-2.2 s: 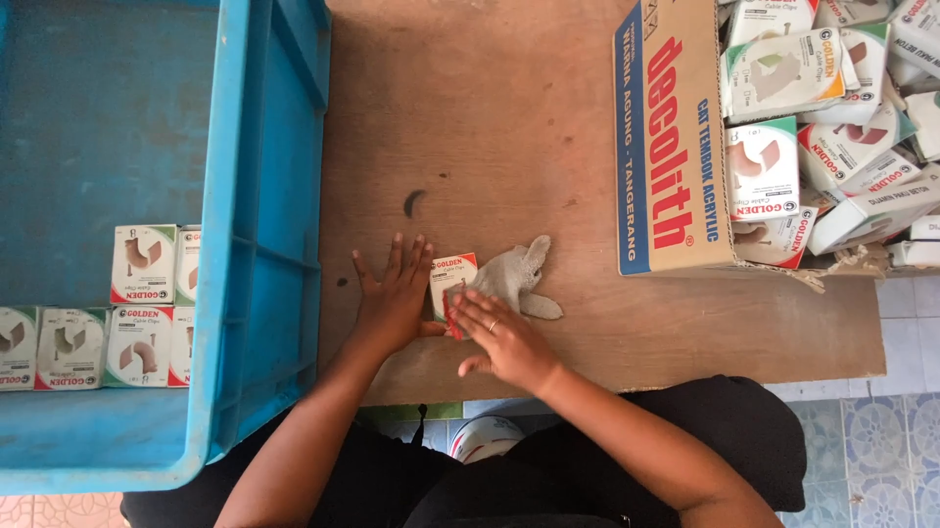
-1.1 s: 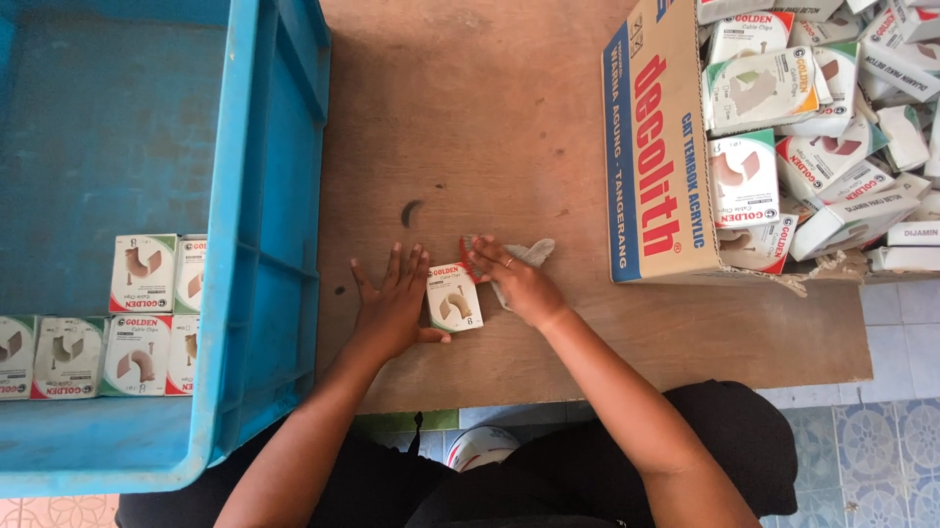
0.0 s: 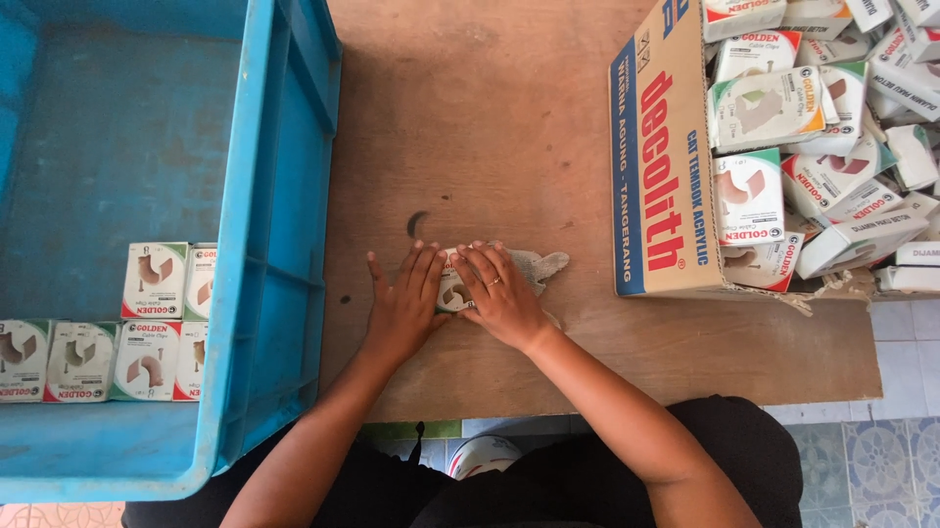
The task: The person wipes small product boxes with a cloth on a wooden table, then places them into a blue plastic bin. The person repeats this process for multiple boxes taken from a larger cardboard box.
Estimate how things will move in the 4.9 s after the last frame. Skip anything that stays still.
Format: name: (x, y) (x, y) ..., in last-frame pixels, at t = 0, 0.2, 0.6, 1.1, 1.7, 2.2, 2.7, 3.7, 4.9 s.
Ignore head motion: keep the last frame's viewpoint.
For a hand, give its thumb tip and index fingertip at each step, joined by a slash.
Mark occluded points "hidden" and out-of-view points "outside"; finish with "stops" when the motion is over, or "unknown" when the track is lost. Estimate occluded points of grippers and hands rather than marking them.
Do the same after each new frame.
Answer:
small white Golden cable clips box: (454, 286) (456, 284) (449, 277) (446, 297) stops
grey cloth glove with red cuff: (526, 276) (526, 276) (526, 276) (526, 276) (516, 267) (507, 287) stops
left hand: (445, 316)/(443, 252) (458, 311)/(446, 261) (448, 298)/(450, 278) (449, 337)/(445, 322) (458, 336)/(448, 279) (459, 339)/(441, 270) (458, 341)/(430, 271) (463, 339)/(431, 270) (449, 344)/(431, 272)
right hand: (464, 314)/(451, 257) (459, 314)/(452, 264) (468, 293)/(463, 285) (467, 335)/(464, 332) (480, 285)/(476, 264) (466, 327)/(457, 312) (454, 358)/(452, 307) (456, 359)/(452, 311) (450, 341)/(448, 293)

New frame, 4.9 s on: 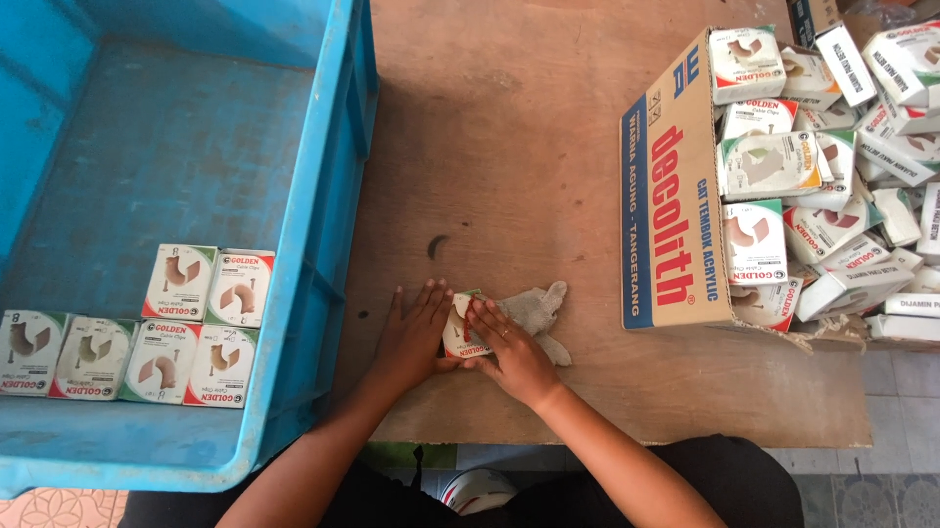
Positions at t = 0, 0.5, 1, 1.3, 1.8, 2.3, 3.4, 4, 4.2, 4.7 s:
grey cloth glove with red cuff: (526, 317) (523, 317) (522, 314) (523, 319) (523, 315) (523, 314) (502, 303) (511, 310) (511, 310) (508, 317)
left hand: (463, 366)/(451, 294) (463, 364)/(451, 293) (463, 363)/(452, 293) (462, 363)/(452, 294) (463, 364)/(452, 293) (463, 364)/(451, 291) (454, 360)/(435, 276) (461, 375)/(441, 288) stops
right hand: (464, 363)/(466, 315) (483, 342)/(463, 320) (476, 333)/(462, 306) (483, 347)/(464, 320) (507, 347)/(484, 351) (507, 342)/(479, 344) (438, 368)/(432, 310) (460, 394)/(452, 330) (465, 384)/(457, 327) (458, 417)/(446, 352)

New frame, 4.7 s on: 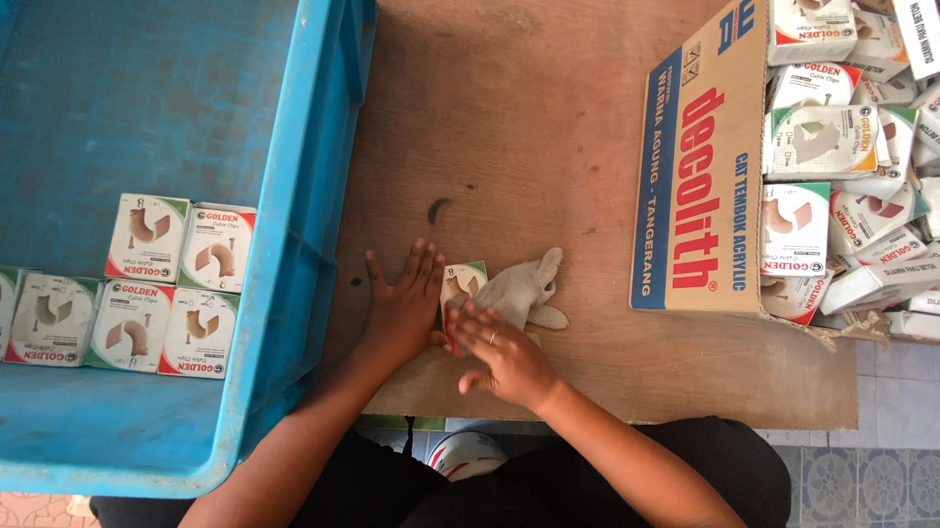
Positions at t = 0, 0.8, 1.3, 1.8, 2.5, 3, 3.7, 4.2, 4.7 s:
right hand: (457, 396)/(446, 326) (435, 354)/(438, 291) (447, 319)/(458, 261) (471, 371)/(467, 313) (461, 322)/(466, 270) (445, 362)/(448, 298) (468, 346)/(470, 290) (457, 347)/(462, 294) (452, 327)/(463, 273)

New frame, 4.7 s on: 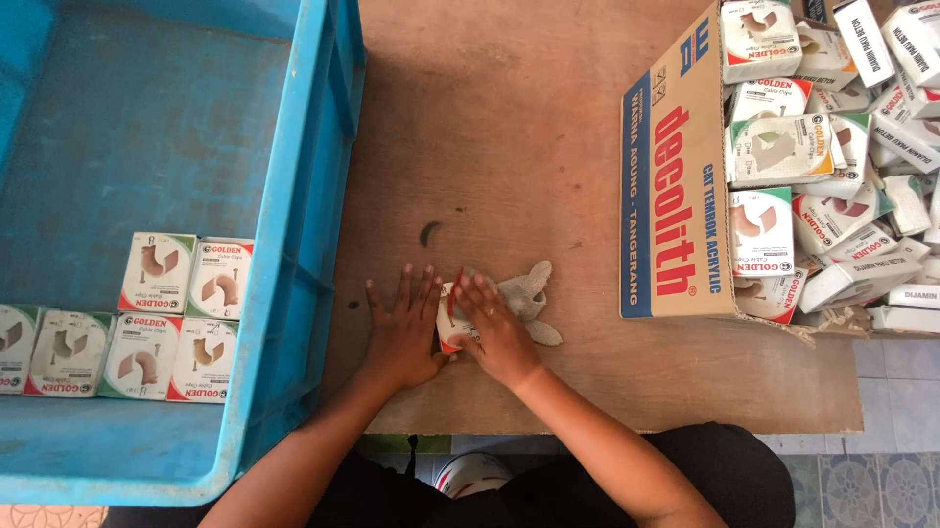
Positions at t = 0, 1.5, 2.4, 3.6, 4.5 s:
right hand: (446, 343)/(454, 291) (433, 346)/(434, 292) (457, 378)/(457, 321) (443, 385)/(441, 337) (443, 365)/(442, 321)

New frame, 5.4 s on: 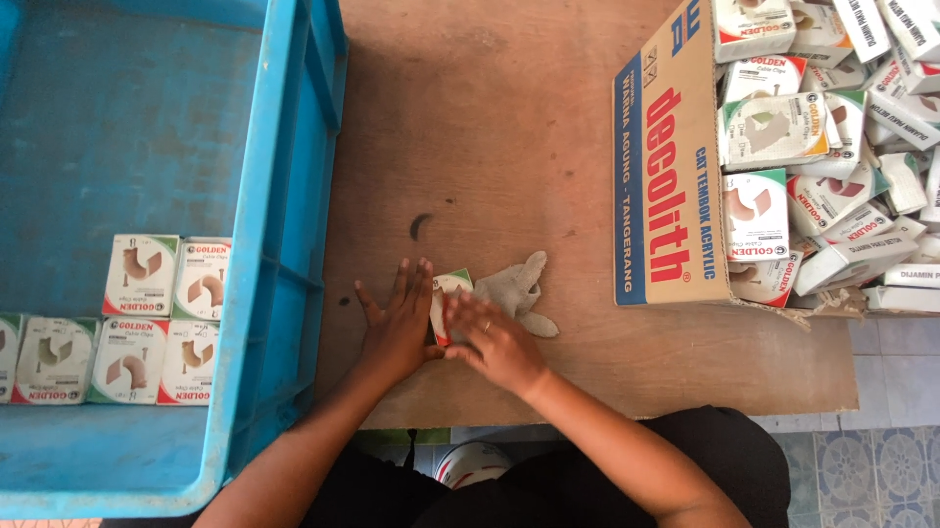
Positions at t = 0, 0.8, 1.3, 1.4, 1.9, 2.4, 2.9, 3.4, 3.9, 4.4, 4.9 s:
small white Golden cable clips box: (452, 307) (452, 305) (454, 308) (453, 307) (454, 310) (453, 318) (458, 308) (458, 309) (454, 300) (444, 289) (446, 310)
grey cloth glove with red cuff: (505, 293) (499, 296) (506, 294) (505, 294) (505, 292) (503, 289) (523, 276) stops
left hand: (445, 356)/(430, 265) (443, 351)/(430, 264) (454, 351)/(436, 268) (453, 351)/(436, 269) (455, 350)/(437, 269) (454, 351)/(436, 270) (459, 353)/(438, 270) (450, 345)/(445, 274) (449, 310)/(448, 278) (446, 307)/(453, 296) (460, 354)/(457, 315)
right hand: (445, 352)/(444, 315) (445, 366)/(440, 331) (465, 338)/(460, 309) (450, 331)/(448, 297) (444, 335)/(440, 297) (451, 318)/(436, 302) (501, 285)/(485, 268) (461, 346)/(449, 273) (455, 339)/(454, 278) (465, 300)/(458, 292) (470, 344)/(464, 343)

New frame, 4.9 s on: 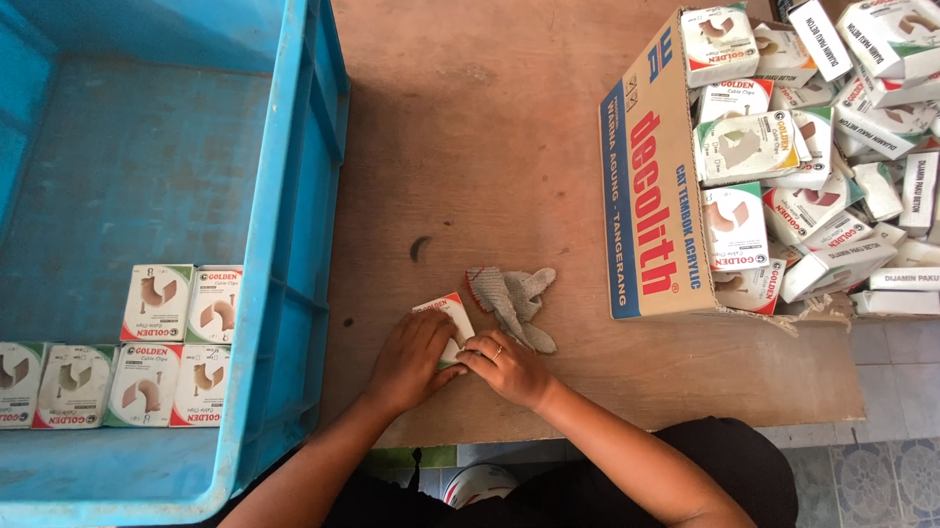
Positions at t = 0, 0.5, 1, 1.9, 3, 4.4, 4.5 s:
grey cloth glove with red cuff: (511, 299) (511, 299) (508, 293) (497, 318) (489, 308) (490, 317) (488, 316)
left hand: (459, 371)/(455, 332) (460, 369)/(445, 314) (455, 373)/(438, 309) (455, 372)/(437, 307) (447, 372)/(417, 301) stops
right hand: (468, 361)/(463, 360) (459, 395)/(455, 349) (494, 298)/(486, 292) (454, 408)/(450, 353) (423, 370)/(425, 325) (438, 396)/(432, 340) (428, 377)/(427, 319)

